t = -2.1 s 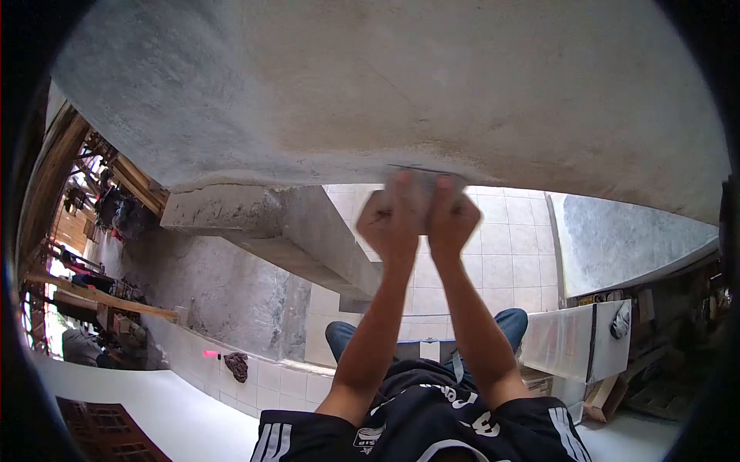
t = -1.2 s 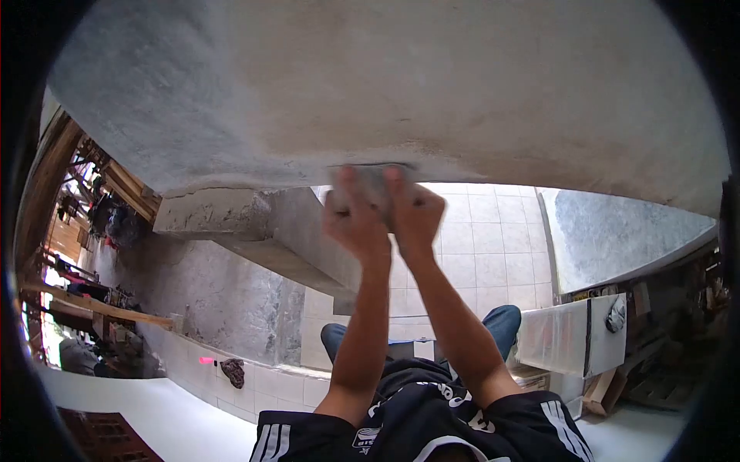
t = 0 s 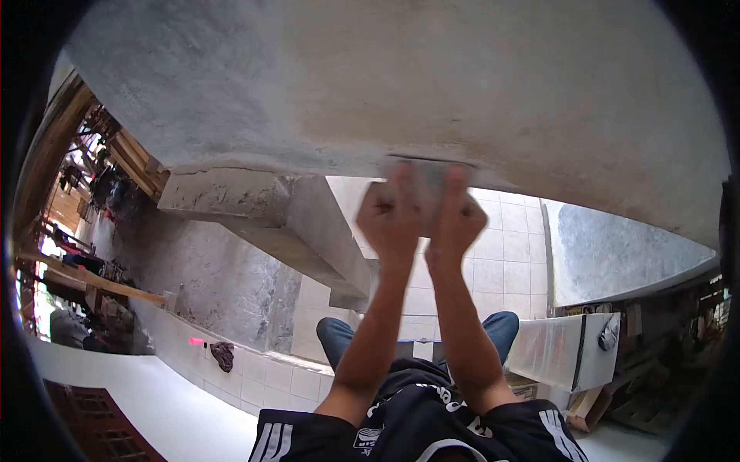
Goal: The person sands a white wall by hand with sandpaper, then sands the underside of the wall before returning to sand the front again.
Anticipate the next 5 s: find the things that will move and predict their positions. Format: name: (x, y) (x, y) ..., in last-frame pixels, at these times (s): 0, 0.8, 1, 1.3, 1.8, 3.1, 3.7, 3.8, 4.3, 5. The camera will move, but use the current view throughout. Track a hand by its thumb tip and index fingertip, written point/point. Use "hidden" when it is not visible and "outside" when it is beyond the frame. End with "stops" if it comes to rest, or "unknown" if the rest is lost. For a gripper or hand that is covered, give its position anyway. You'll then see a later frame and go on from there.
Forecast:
folded reddish-brown sandpaper: (429, 185) (419, 182) (344, 176) (355, 182) (344, 178) (437, 197) (417, 192) (377, 182) (399, 189) (408, 191)
left hand: (404, 167)/(402, 205) (387, 161)/(392, 196) (313, 161)/(341, 186) (322, 164)/(335, 194) (306, 167)/(339, 182) (415, 176)/(418, 209) (385, 175)/(391, 199) (349, 168)/(363, 190) (370, 173)/(380, 196) (382, 176)/(395, 195)
right hand: (451, 171)/(435, 212) (435, 164)/(415, 204) (366, 157)/(373, 206) (373, 167)/(375, 210) (366, 171)/(385, 208) (454, 186)/(448, 190) (426, 181)/(428, 187) (394, 178)/(402, 187) (414, 180)/(415, 182) (425, 184)/(432, 185)

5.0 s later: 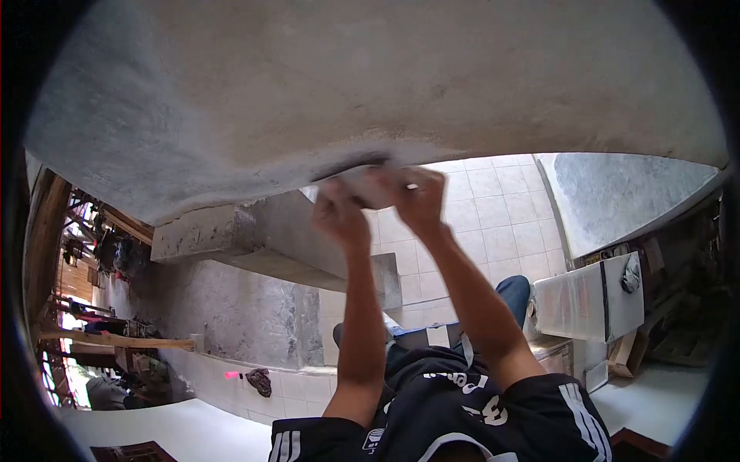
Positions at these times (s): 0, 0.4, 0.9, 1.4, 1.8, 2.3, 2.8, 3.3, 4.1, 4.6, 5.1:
folded reddish-brown sandpaper: (360, 186) (312, 193) (315, 192) (339, 193) (371, 185) (367, 185) (379, 182) (396, 183) (431, 180) (399, 185) (366, 190)
left hand: (329, 179)/(348, 194) (284, 187)/(308, 201) (289, 183)/(309, 205) (305, 184)/(321, 206) (333, 179)/(345, 203) (328, 178)/(341, 199) (345, 174)/(353, 198) (365, 173)/(371, 192) (409, 166)/(417, 187) (373, 172)/(385, 189) (340, 179)/(360, 190)
right hand: (374, 175)/(383, 173) (320, 183)/(329, 182) (329, 182)/(342, 182) (347, 181)/(357, 184) (379, 169)/(382, 177) (376, 169)/(376, 174) (390, 163)/(388, 182) (407, 168)/(406, 182) (440, 160)/(441, 179) (410, 167)/(413, 186) (379, 174)/(389, 181)

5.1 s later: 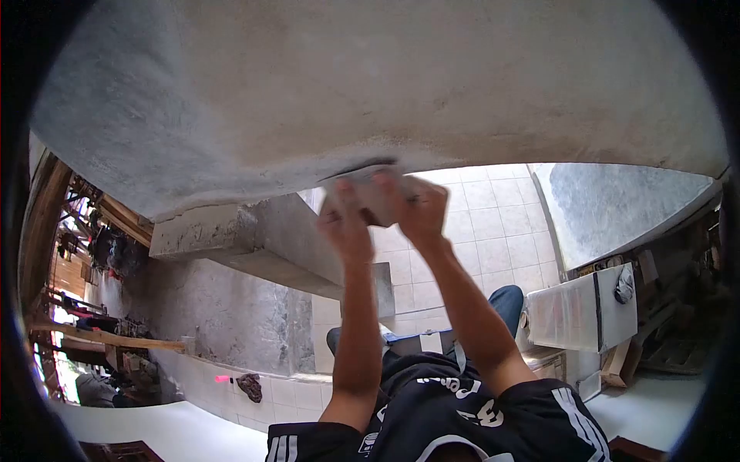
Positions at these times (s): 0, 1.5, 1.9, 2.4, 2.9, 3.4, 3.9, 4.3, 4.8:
folded reddish-brown sandpaper: (367, 194) (562, 195) (475, 108) (264, 139) (373, 247) (177, 198) (186, 141) (209, 145) (254, 172)
left hand: (343, 183)/(361, 195) (371, 309)/(369, 299) (368, 300)/(367, 292) (369, 288)/(366, 262) (377, 258)/(375, 232) (204, 201)/(153, 178) (213, 149)/(164, 98) (242, 160)/(198, 108) (282, 192)/(246, 141)
right hand: (380, 180)/(389, 187) (536, 225)/(544, 207) (435, 168)/(413, 144) (290, 207)/(223, 196) (376, 252)/(366, 225) (397, 270)/(394, 252) (420, 303)/(421, 298) (422, 325)/(426, 321) (422, 320)/(423, 312)

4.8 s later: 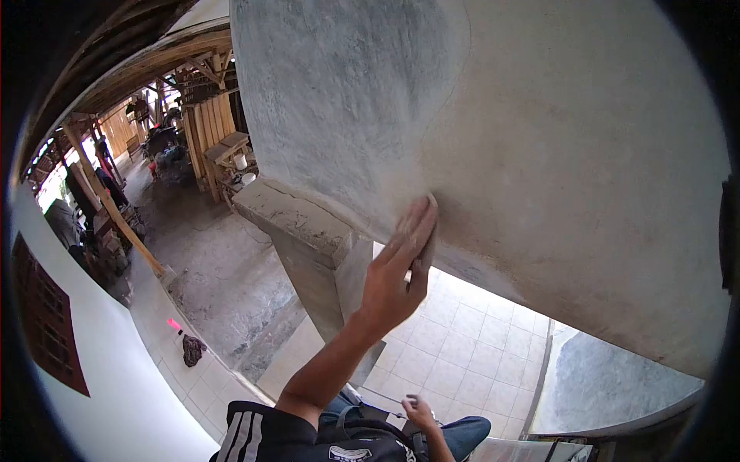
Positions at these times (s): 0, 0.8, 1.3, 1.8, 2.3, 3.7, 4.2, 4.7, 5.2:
folded reddish-brown sandpaper: (417, 231) (407, 357) (389, 361) (395, 359) (376, 329) (395, 179) (411, 227) (407, 209) (397, 200)
left hand: (421, 255)/(433, 210) (402, 384)/(411, 368) (404, 360)/(400, 338) (391, 390)/(394, 368) (383, 326)/(377, 303) (432, 178)/(404, 136) (436, 217)/(412, 180) (427, 203)/(406, 162) (344, 141)/(325, 130)
right hand: (403, 402)/(406, 397) (424, 361)/(418, 354) (399, 371)/(392, 368) (414, 369)/(401, 367) (395, 376)/(396, 371) (399, 407)/(403, 408) (401, 406)/(403, 408) (401, 405)/(403, 407) (413, 413)/(410, 420)

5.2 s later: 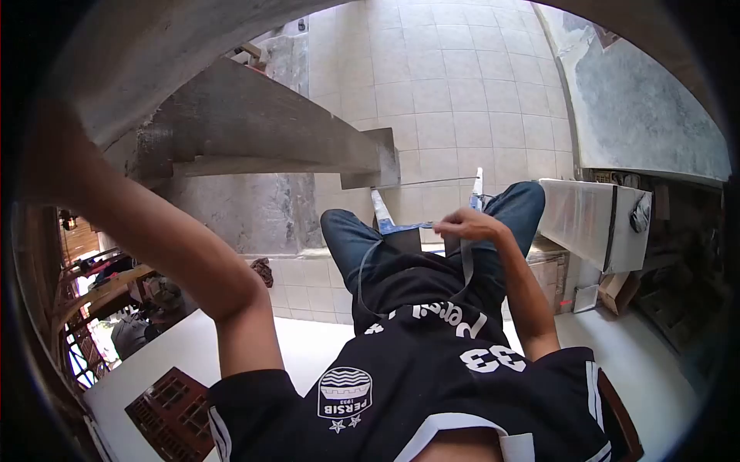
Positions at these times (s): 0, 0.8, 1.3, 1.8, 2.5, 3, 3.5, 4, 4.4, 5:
right hand: (438, 228)/(442, 233) (437, 253)/(432, 252) (417, 253)/(434, 256) (414, 256)/(431, 254) (440, 232)/(439, 225) (439, 232)/(440, 224) (438, 222)/(443, 217) (433, 231)/(435, 228) (436, 234)/(434, 225) (427, 216)/(434, 219)

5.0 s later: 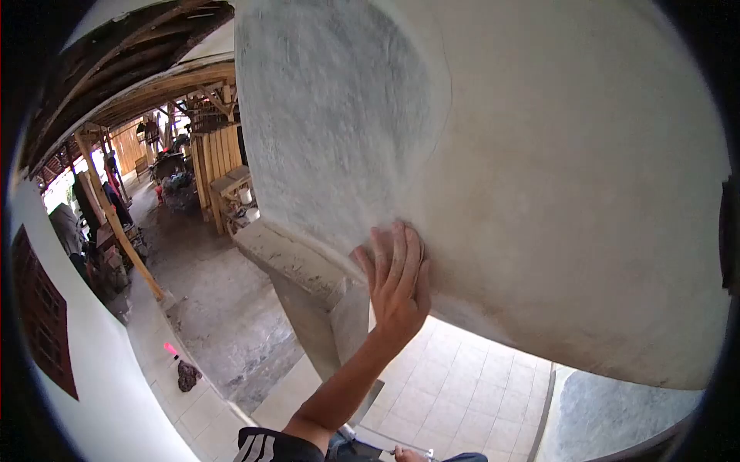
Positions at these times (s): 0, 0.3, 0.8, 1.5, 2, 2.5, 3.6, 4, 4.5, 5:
folded reddish-brown sandpaper: (387, 256) (375, 187) (380, 206) (361, 187) (376, 207) (382, 232) (364, 176) (383, 195) (386, 172) (396, 176)
left hand: (420, 259)/(407, 223) (425, 181)/(399, 139) (427, 201)/(402, 156) (421, 179)/(388, 134) (430, 208)/(403, 163) (428, 231)/(408, 189) (415, 167)/(394, 120) (438, 185)/(422, 136) (442, 172)/(427, 123) (456, 179)/(441, 129)

